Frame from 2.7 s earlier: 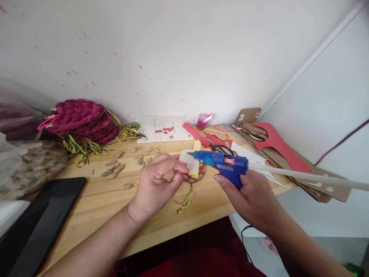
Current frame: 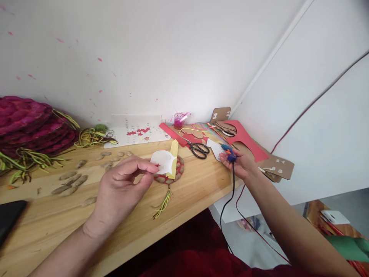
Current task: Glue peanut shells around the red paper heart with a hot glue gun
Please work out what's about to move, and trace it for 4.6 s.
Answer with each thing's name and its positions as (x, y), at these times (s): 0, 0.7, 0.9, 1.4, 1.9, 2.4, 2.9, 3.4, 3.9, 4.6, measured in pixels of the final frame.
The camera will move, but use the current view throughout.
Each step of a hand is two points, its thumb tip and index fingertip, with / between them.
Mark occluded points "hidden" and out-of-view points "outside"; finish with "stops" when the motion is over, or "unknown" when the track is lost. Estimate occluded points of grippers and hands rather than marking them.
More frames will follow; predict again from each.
white paper cutout: (163, 162) (164, 163) (164, 162) (163, 162) (164, 164) (155, 156) (147, 153) (148, 154) stops
small red paper star: hidden hidden hidden hidden hidden hidden (142, 154) (145, 152) (149, 151) (149, 150)
left hand: (151, 170)/(157, 171) (151, 171)/(158, 171) (151, 171)/(157, 171) (151, 171)/(157, 171) (155, 168)/(157, 170) (149, 159)/(145, 151) (141, 154)/(136, 147) (146, 155)/(142, 151) (147, 156)/(138, 146) (147, 157)/(141, 143)
right hand: (230, 151)/(226, 148) (231, 160)/(230, 161) (231, 161)/(231, 162) (233, 164)/(237, 166) (228, 162)/(233, 164) (149, 149)/(157, 152) (154, 148)/(155, 146) (151, 153)/(152, 153) (150, 149)/(152, 151) (151, 151)/(154, 151)

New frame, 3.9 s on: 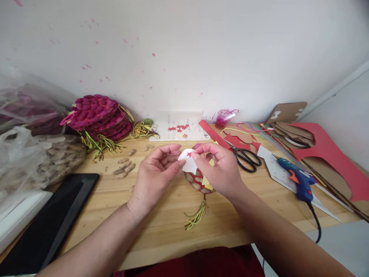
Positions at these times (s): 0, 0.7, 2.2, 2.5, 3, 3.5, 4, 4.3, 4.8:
white paper cutout: (188, 160) (189, 162) (183, 169) (183, 169) (184, 167) (186, 169) (188, 169) stops
left hand: (187, 161)/(179, 148) (187, 162)/(182, 145) (186, 161)/(182, 150) (187, 160)/(183, 151) (186, 159)/(180, 150) (189, 162)/(184, 153) (189, 164)/(184, 152) (188, 163)/(182, 151) (190, 167)/(186, 153)
right hand: (191, 153)/(192, 155) (191, 155)/(195, 155) (191, 162)/(190, 163) (191, 162)/(189, 162) (186, 159)/(190, 156) (183, 160)/(189, 163) (185, 158)/(190, 163) (187, 158)/(191, 160) (185, 158)/(190, 162)

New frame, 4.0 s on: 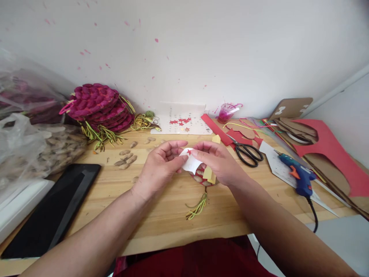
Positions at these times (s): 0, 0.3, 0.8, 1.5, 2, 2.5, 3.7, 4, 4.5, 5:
white paper cutout: (190, 161) (189, 159) (191, 159) (192, 159) (191, 159) (192, 159) (190, 157) (189, 153) (188, 152) (191, 159)
small red paper star: (189, 152) (189, 151) (190, 152) (192, 153) (191, 152) (192, 154) (189, 150) (185, 146) (183, 145) (190, 151)
left hand: (192, 156)/(187, 144) (191, 155)/(185, 143) (193, 159)/(189, 146) (193, 158)/(188, 145) (193, 158)/(188, 145) (193, 158)/(188, 145) (192, 155)/(185, 143) (189, 151)/(181, 139) (186, 150)/(180, 139) (192, 157)/(187, 144)
right hand: (189, 150)/(193, 155) (190, 150)/(194, 152) (188, 150)/(192, 155) (188, 151)/(192, 155) (187, 151)/(191, 154) (188, 152)/(193, 154) (190, 149)/(196, 148) (200, 138)/(202, 146) (197, 143)/(205, 147) (189, 150)/(194, 151)

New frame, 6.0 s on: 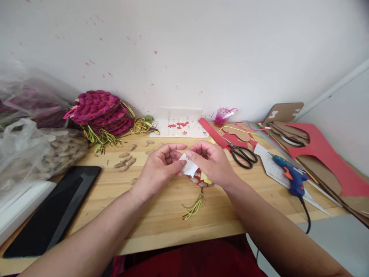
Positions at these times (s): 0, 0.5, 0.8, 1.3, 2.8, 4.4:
white paper cutout: (189, 165) (183, 155) (177, 148) (181, 150) (191, 160) (183, 152)
small red paper star: (184, 151) (181, 148) (173, 141) (176, 143) hidden (179, 159)
left hand: (190, 161)/(186, 148) (183, 153)/(179, 140) (176, 147)/(170, 135) (180, 149)/(174, 140) (192, 161)/(191, 150) (182, 150)/(177, 152)
right hand: (185, 152)/(191, 157) (196, 141)/(201, 155) (183, 162)/(191, 162) (188, 157)/(188, 154) (189, 151)/(189, 155) unknown

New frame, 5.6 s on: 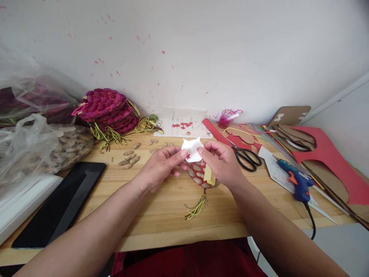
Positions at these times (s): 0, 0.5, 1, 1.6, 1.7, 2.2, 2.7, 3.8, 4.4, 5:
white paper cutout: (192, 150) (191, 151) (191, 150) (195, 147) (196, 145) (196, 146) (190, 146) (174, 125) (169, 122) (186, 142)
small red paper star: (188, 156) (187, 157) (187, 156) (191, 153) (191, 150) (191, 152) (186, 153) (177, 134) (177, 129) (193, 147)
black scissors: (245, 157) (245, 157) (245, 157) (245, 157) (245, 157) (245, 157) (245, 157) (243, 150) (204, 144) (206, 146)
left hand: (193, 151)/(189, 157) (180, 139)/(181, 144) (176, 137)/(175, 145) (182, 137)/(182, 141) (186, 136)/(185, 138) (186, 140)/(183, 139) (188, 151)/(184, 141) (174, 131)/(163, 132) (174, 129)/(161, 134) (190, 147)/(185, 144)
right hand: (196, 149)/(205, 159) (195, 148)/(204, 159) (196, 147)/(205, 158) (199, 145)/(203, 153) (200, 144)/(204, 152) (200, 144)/(205, 154) (215, 134)/(213, 146) (246, 153)/(246, 154) (186, 147)/(192, 154) (188, 146)/(196, 152)

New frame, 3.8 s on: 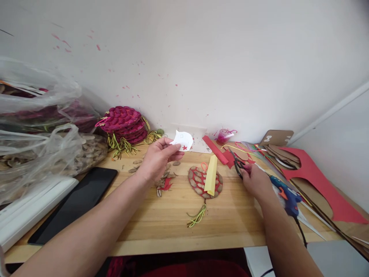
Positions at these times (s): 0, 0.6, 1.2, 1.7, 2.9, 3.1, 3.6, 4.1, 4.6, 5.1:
white paper cutout: (183, 141) (180, 138) (192, 155) (179, 143) (173, 139) stops
small red paper star: (184, 148) (185, 144) (197, 159) (185, 146) (180, 141) (180, 142) stops
black scissors: (238, 165) (206, 157) (208, 158) (199, 167) (193, 173) stops
left hand: (183, 145)/(173, 145) (184, 144)/(171, 147) (195, 159)/(190, 156) (184, 144)/(180, 142) (179, 141)/(175, 138) (179, 141)/(175, 137) (179, 141)/(171, 140) (179, 141)/(170, 141) (180, 141)/(173, 138) (180, 141)/(175, 138)
right hand: (241, 168)/(241, 169) (192, 159)/(196, 166) (193, 158)/(199, 164) (187, 169)/(195, 178) (180, 178)/(194, 183) (181, 178)/(194, 184) stops

